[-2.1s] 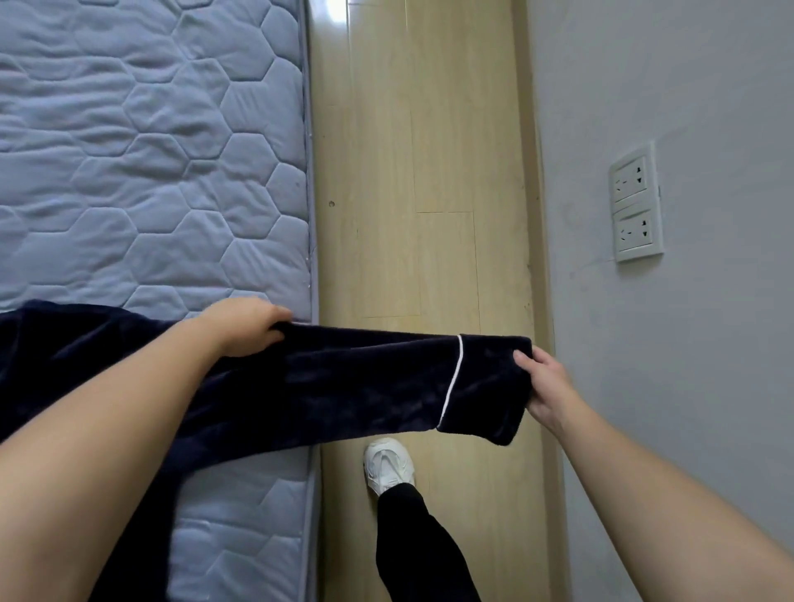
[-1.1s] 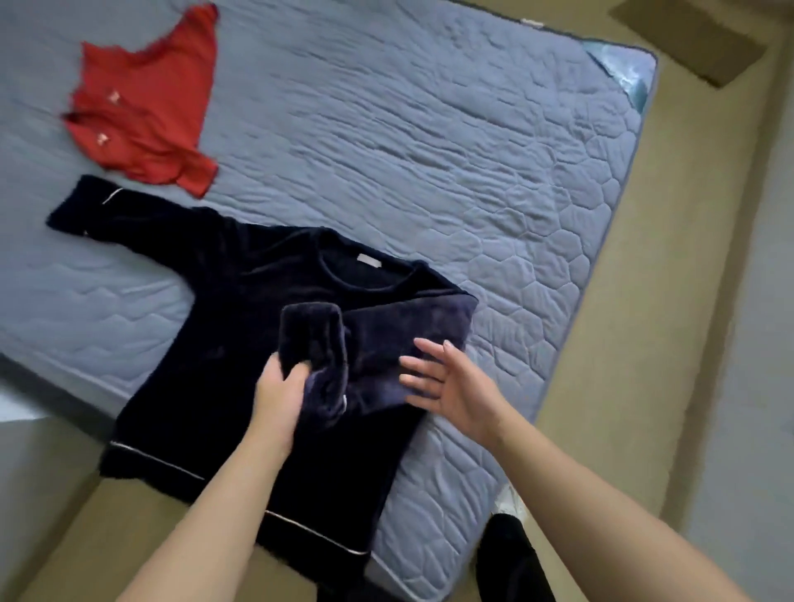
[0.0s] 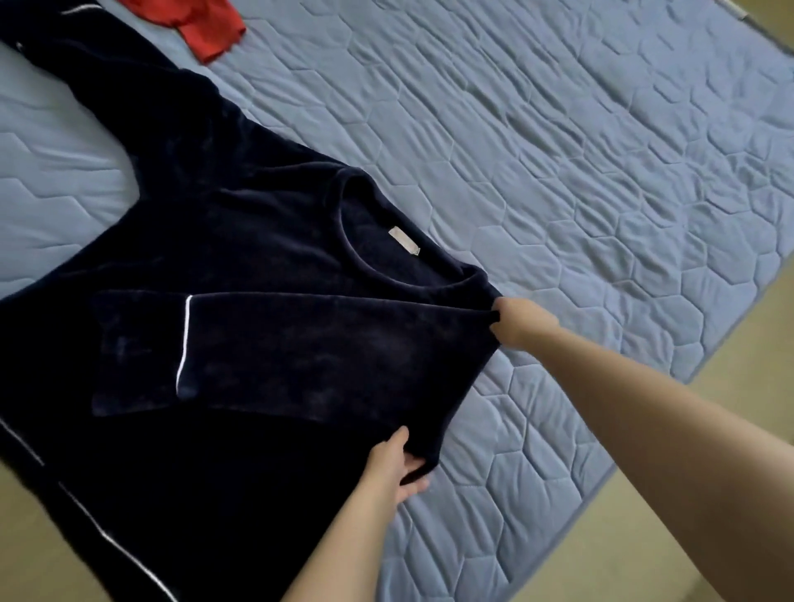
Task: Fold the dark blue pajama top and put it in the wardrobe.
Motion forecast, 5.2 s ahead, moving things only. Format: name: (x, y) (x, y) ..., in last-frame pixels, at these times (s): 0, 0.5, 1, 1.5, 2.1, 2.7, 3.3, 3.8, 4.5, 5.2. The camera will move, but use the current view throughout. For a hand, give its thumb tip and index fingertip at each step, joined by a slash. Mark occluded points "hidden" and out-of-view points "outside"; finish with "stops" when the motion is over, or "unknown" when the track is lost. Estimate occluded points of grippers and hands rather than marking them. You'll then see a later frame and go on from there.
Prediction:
dark blue pajama top: (236, 366) (225, 350) (186, 303) (186, 303) (153, 272) (247, 379) (244, 353) (240, 325) (211, 362) (198, 379)
left hand: (409, 427)/(415, 435) (203, 375)/(181, 320) (83, 347)/(107, 307) (60, 127)/(69, 135) outside (115, 321)/(138, 306) (180, 208)/(195, 218) (182, 213)/(199, 219) (107, 317)/(94, 323) (8, 346)/(4, 309)
right hand: (499, 323)/(498, 321) (331, 373)/(346, 320) (196, 370)/(236, 314) (127, 211)/(172, 165) (162, 74)/(175, 112) (227, 487)/(230, 480) (259, 204)/(306, 198) (250, 188)/(297, 166) (211, 426)/(259, 403) (215, 585)/outside

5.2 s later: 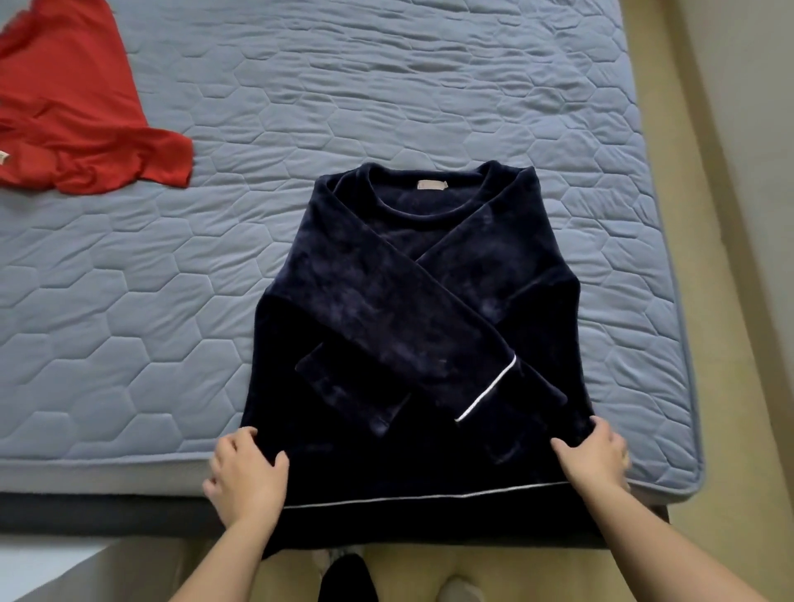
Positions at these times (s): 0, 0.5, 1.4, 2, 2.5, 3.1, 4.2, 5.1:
dark blue pajama top: (416, 360) (420, 376) (413, 352) (419, 368) (437, 481) (424, 300) (428, 441) (423, 436)
left hand: (281, 456)/(251, 439) (241, 505)/(217, 523) (333, 513)/(307, 468) (258, 541)/(248, 538) outside (295, 254)/(273, 238) (366, 473)/(348, 449) (381, 388)/(377, 338)
right hand: (555, 441)/(596, 425) (577, 497)/(598, 501) (562, 521)/(558, 465) (586, 533)/(583, 526) outside (661, 270)/(694, 240) (536, 492)/(523, 467) (461, 365)/(453, 319)

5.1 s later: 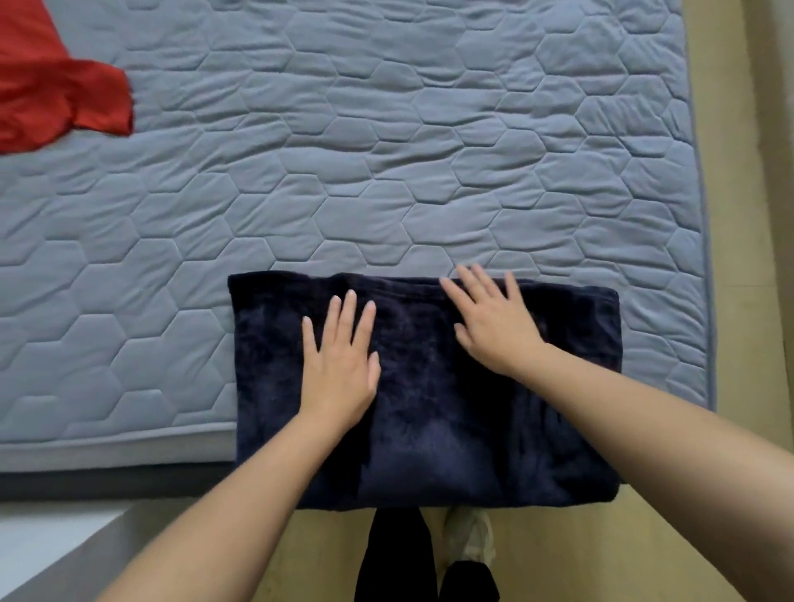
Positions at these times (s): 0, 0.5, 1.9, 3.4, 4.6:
dark blue pajama top: (424, 395) (424, 395) (446, 368) (428, 339) hidden
left hand: (373, 352)/(365, 300) (374, 507)/(349, 516) (373, 403)/(347, 407) (383, 306)/(342, 268) unknown
right hand: (458, 321)/(449, 272) (438, 356)/(434, 299) (557, 429)/(547, 423) (455, 310)/(468, 267) unknown

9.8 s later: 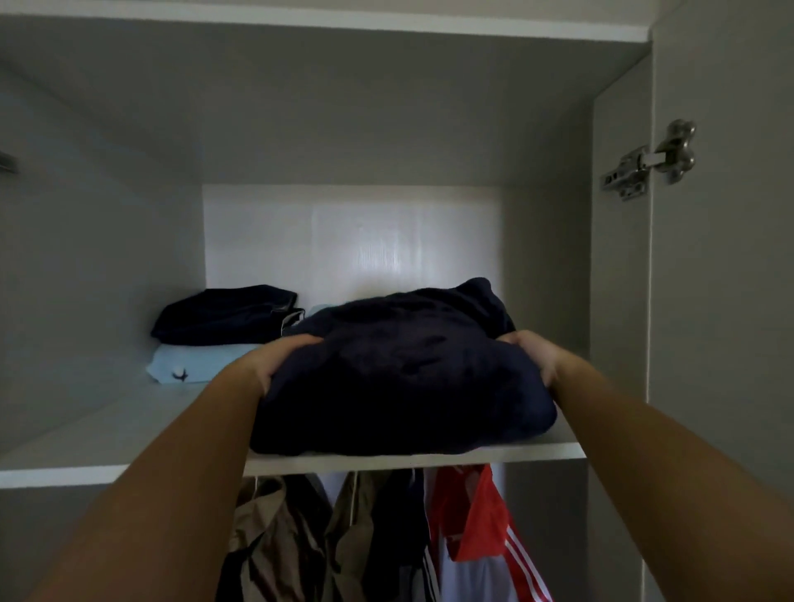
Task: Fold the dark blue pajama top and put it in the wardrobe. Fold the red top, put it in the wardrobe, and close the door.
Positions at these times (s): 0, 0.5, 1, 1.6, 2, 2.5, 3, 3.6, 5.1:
dark blue pajama top: (403, 375) (378, 271) (382, 317) (382, 331) (359, 304) hidden hidden hidden hidden
left hand: (324, 342)/(326, 352) (327, 239)/(325, 242) (333, 295)/(328, 299) (364, 303)/(352, 293) (433, 291)/(425, 292) unknown
right hand: (493, 346)/(490, 353) (448, 273)/(449, 265) (446, 303)/(438, 297) (407, 298)/(410, 300) (474, 317)/(475, 298) unknown

